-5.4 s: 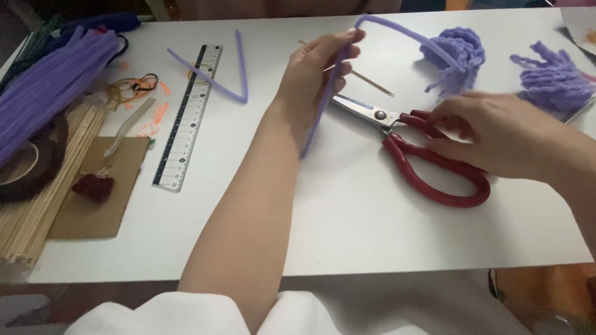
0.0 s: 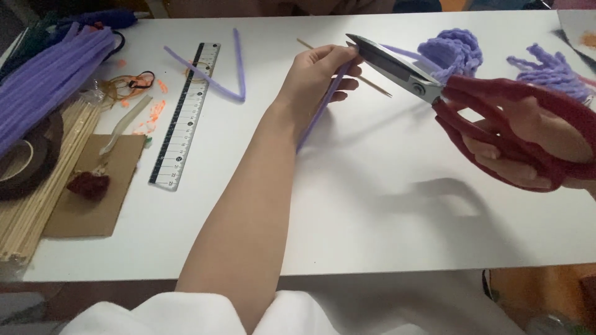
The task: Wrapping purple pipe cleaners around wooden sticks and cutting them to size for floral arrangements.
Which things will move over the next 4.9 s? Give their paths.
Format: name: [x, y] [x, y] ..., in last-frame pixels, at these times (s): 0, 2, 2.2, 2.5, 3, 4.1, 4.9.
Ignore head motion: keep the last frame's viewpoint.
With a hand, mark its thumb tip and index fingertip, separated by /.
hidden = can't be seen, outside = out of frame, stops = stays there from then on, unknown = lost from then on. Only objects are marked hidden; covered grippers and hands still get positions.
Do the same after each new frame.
red-handled scissors: hidden hidden [443, 102] [440, 104] [441, 104] [430, 106] [431, 104]
purple pipe cleaner: [325, 100] [313, 103] [313, 101] [313, 104] [311, 107] [315, 95] [312, 95]
purple pipe cleaner: [402, 52] [406, 33] [402, 37] [407, 54] [408, 54] [400, 61] [395, 54]
left hand: [354, 47]/[361, 64] [345, 34]/[348, 29] [344, 38]/[341, 38] [347, 47]/[343, 45] [349, 50]/[346, 47] [344, 48]/[347, 54] [342, 48]/[343, 54]

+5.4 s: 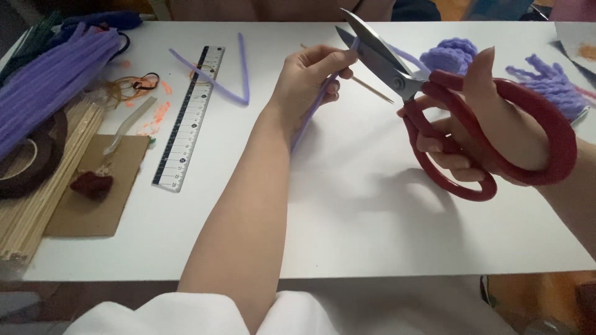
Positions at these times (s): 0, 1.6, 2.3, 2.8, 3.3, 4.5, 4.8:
red-handled scissors: [436, 104] hidden hidden [570, 187] stops
purple pipe cleaner: [319, 97] [318, 102] [352, 110] [352, 83] [379, 60] [394, 45] [392, 43]
purple pipe cleaner: [406, 57] [422, 89] stops
left hand: [353, 57]/[352, 65] [311, 56]/[321, 38] [328, 49]/[327, 48] [300, 46]/[301, 43] [330, 71]/[326, 69] [339, 89]/[332, 94] [338, 95]/[333, 105]

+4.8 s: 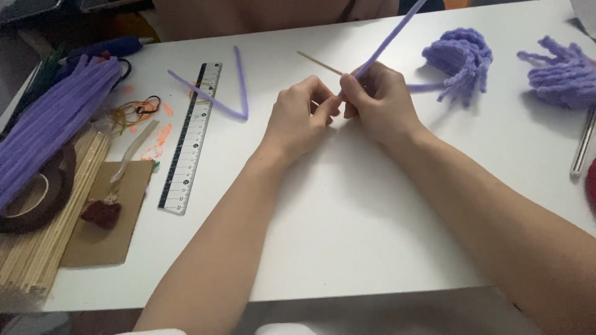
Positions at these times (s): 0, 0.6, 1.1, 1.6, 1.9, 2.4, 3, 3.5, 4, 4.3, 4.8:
purple pipe cleaner: [386, 43] [387, 42] [386, 35] [385, 43] [385, 48] [388, 55] [375, 65] [354, 62] [355, 59] [349, 55] [339, 62]
left hand: [336, 100]/[331, 112] [338, 100]/[335, 106] [341, 101]/[337, 101] [329, 99]/[328, 107] [323, 99]/[326, 104] [325, 102]/[328, 106] [322, 82]/[317, 90] [297, 63]/[300, 65] [296, 61]/[295, 67] [290, 56]/[289, 62] [285, 54]/[290, 55]
right hand: [345, 79]/[346, 90] [339, 75]/[344, 94] [335, 74]/[343, 92] [391, 42]/[387, 54] [433, 39]/[428, 25] [431, 29]/[438, 16] [425, 44]/[437, 45] [398, 49]/[409, 50] [411, 53]/[412, 46] [406, 46]/[418, 46] [390, 49]/[399, 48]

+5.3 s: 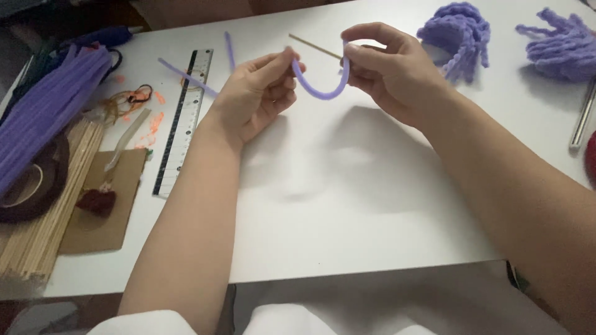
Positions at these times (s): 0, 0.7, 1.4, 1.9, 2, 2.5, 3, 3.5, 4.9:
purple pipe cleaner: [322, 95] [324, 108] [326, 109] [324, 110] [325, 108] [321, 109] [323, 103] [317, 99] [322, 83]
left hand: [293, 50]/[300, 68] [322, 78]/[323, 89] [324, 81]/[316, 94] [327, 80]/[317, 94] [328, 79]/[318, 92] [328, 78]/[320, 90] [328, 74]/[325, 85] [328, 66]/[322, 75] [334, 71]/[338, 77]
right hand: [346, 49]/[344, 41] [324, 80]/[319, 75] [321, 82]/[320, 74] [326, 82]/[324, 74] [326, 82]/[325, 74] [326, 81]/[324, 74] [328, 73]/[330, 70] [328, 65]/[330, 64] [338, 63]/[335, 66]

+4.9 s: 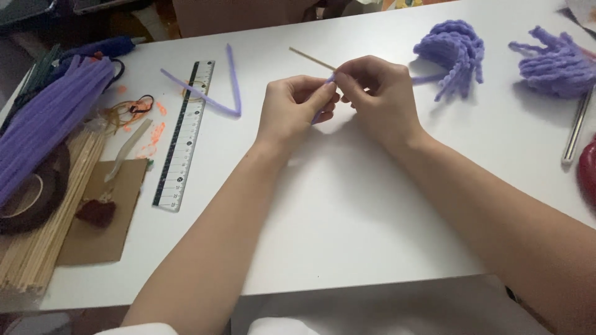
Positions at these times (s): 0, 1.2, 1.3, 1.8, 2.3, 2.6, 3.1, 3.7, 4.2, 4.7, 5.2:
purple pipe cleaner: [323, 96] [321, 90] [321, 89] [321, 90] [321, 90] [322, 92] [325, 101] [335, 87] [337, 83] [331, 87] [331, 87]
left hand: [335, 86]/[339, 91] [336, 85]/[339, 92] [335, 84]/[339, 92] [337, 84]/[339, 92] [337, 84]/[339, 93] [339, 88]/[341, 94] [327, 76]/[347, 96] [329, 78]/[331, 113] [327, 78]/[329, 112] [325, 78]/[325, 111] [322, 75]/[335, 108]
right hand: [339, 77]/[336, 80] [336, 78]/[340, 85] [337, 78]/[339, 82] [339, 79]/[340, 84] [337, 78]/[336, 85] [340, 79]/[341, 89] [343, 76]/[342, 84] [353, 69]/[351, 78] [354, 65]/[355, 75] [336, 73]/[341, 88] [340, 72]/[347, 85]

